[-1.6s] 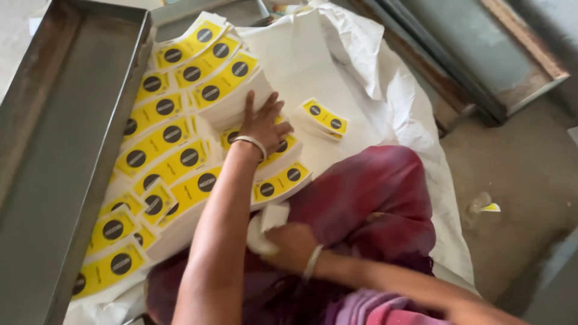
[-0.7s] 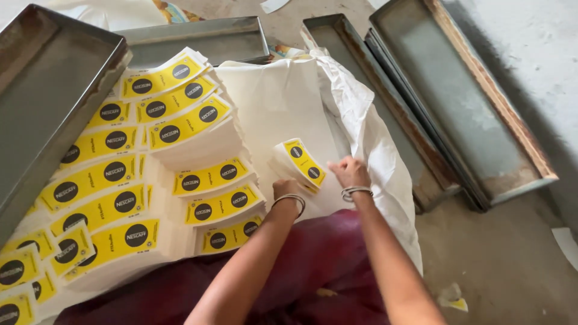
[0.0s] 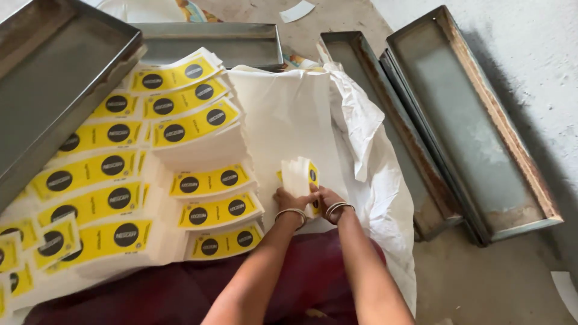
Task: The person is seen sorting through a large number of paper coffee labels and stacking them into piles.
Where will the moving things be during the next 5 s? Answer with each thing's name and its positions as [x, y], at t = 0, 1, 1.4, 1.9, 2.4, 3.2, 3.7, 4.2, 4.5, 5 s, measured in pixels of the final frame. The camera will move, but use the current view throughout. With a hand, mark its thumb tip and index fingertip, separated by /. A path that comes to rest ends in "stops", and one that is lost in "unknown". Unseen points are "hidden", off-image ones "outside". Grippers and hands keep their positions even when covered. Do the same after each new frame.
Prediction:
stack of yellow coffee labels: [299, 183] [232, 202] [238, 215] [85, 189] [62, 218] [68, 207] [74, 188] [88, 197] [71, 195] [103, 188]
left hand: [315, 195]/[281, 193] [215, 237]/[215, 201] [191, 267]/[202, 220] [8, 288]/outside outside outside [45, 250]/outside [49, 265]/outside outside outside
right hand: [311, 187]/[307, 190] [316, 183]/[304, 187] [227, 235]/[245, 205] [57, 260]/[41, 136] [77, 267]/[6, 194] [102, 230]/[31, 188] [65, 236]/outside [102, 233]/[21, 186] [79, 247]/[42, 179] [121, 222]/[66, 177]

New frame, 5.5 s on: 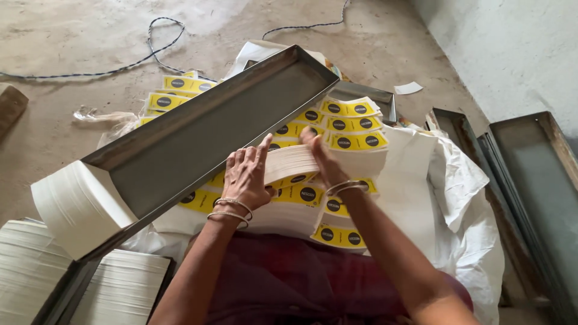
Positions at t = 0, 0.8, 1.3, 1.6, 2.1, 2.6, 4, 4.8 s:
stack of yellow coffee labels: [291, 164] [280, 162] [278, 168] [266, 170] [151, 161] [125, 174] [120, 177] [121, 177]
left hand: [274, 196]/[267, 134] [274, 190]/[253, 131] [270, 193]/[248, 137] [258, 195]/[223, 137] [27, 219]/outside [122, 213]/[103, 183] [82, 163]/[82, 152] [162, 206]/[162, 186]
right hand: [326, 134]/[311, 126] [291, 187]/[279, 135] [304, 186]/[289, 146] [295, 189]/[285, 151] [149, 172]/[167, 134] [150, 170]/[162, 168] [152, 203]/[133, 168] [159, 194]/[144, 153]

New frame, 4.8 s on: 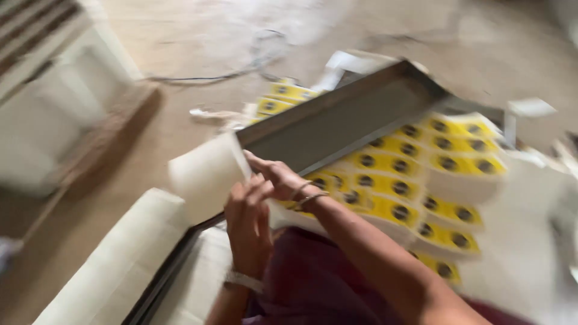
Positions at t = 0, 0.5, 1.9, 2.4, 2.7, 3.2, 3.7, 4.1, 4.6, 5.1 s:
stack of yellow coffee labels: [467, 165] [467, 165] [443, 162] [438, 165] [444, 164] [450, 167] [465, 177] [489, 235] [526, 230] [526, 230]
left hand: [262, 201]/[263, 184] [435, 196]/[443, 193] [439, 124]/[434, 120] [469, 152]/[478, 153] [467, 156]/[468, 156] [471, 156]/[469, 157] [470, 151]/[467, 150] [469, 150]/[465, 152] [476, 144]/[492, 133] [444, 160]/[469, 153]
right hand: [253, 190]/[244, 153] [495, 236]/[500, 233] [458, 171]/[467, 170] [454, 167]/[464, 173] [448, 164]/[447, 173] [439, 169]/[456, 169] [447, 183]/[464, 178] [506, 246]/[504, 247] [458, 166]/[469, 170] [455, 168]/[448, 168]

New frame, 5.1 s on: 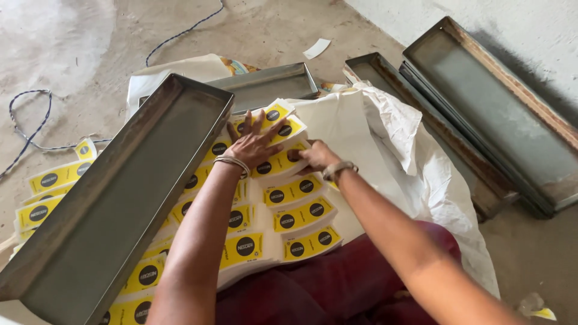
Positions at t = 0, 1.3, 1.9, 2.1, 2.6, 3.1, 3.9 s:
thin bundle of yellow coffee labels: hidden [271, 140] [271, 145] [275, 146] [266, 158] [293, 174] [356, 183]
left hand: [280, 150]/[293, 136] [276, 153]/[275, 113] [289, 114]/[275, 116] [297, 115]/[281, 120] [293, 125]/[275, 126] [292, 127]/[278, 128] [282, 153]/[270, 116]
right hand: [294, 150]/[291, 151] [353, 154]/[359, 148] [286, 128]/[292, 132] [284, 136]/[288, 134] [275, 155]/[286, 141] [315, 187]/[317, 181] [368, 190]/[375, 192]

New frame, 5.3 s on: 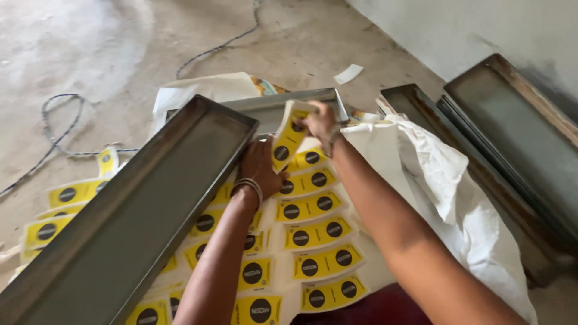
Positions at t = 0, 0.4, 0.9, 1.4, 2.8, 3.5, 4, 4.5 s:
stack of yellow coffee labels: [386, 215] [386, 215] [388, 210] [386, 212] outside outside [188, 320] [216, 289]
small bundle of yellow coffee labels: [291, 134] [385, 100] [384, 204] hidden hidden hidden hidden hidden
left hand: [289, 175]/[271, 134] [277, 167]/[268, 139] [382, 216]/[374, 213] [388, 214]/[375, 213] outside/[132, 295] [230, 299]/[142, 260] [224, 309]/[156, 272] [225, 293]/[189, 250]
right hand: [299, 118]/[299, 107] [379, 146]/[380, 134] [402, 217]/[401, 212] [381, 210]/[393, 215] [245, 305]/[204, 251] [213, 295]/[133, 285] [258, 281]/[221, 235] [274, 205]/[264, 169]

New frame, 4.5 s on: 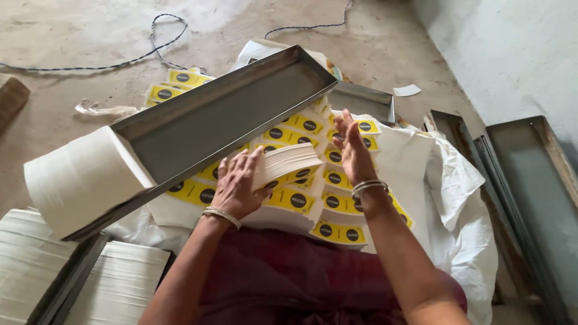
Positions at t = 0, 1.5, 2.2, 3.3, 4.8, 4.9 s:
stack of yellow coffee labels: [286, 165] [263, 159] [265, 176] [260, 175] [246, 167] [247, 164]
left hand: [270, 191]/[260, 147] [276, 181]/[233, 121] [206, 179]/[216, 161] [261, 200]/[218, 144] [260, 190]/[212, 136] [262, 190]/[216, 136]
right hand: [334, 137]/[329, 115] [272, 188]/[274, 150] [286, 204]/[264, 150] [283, 195]/[267, 156] [256, 178]/[238, 141] [258, 176]/[239, 138]

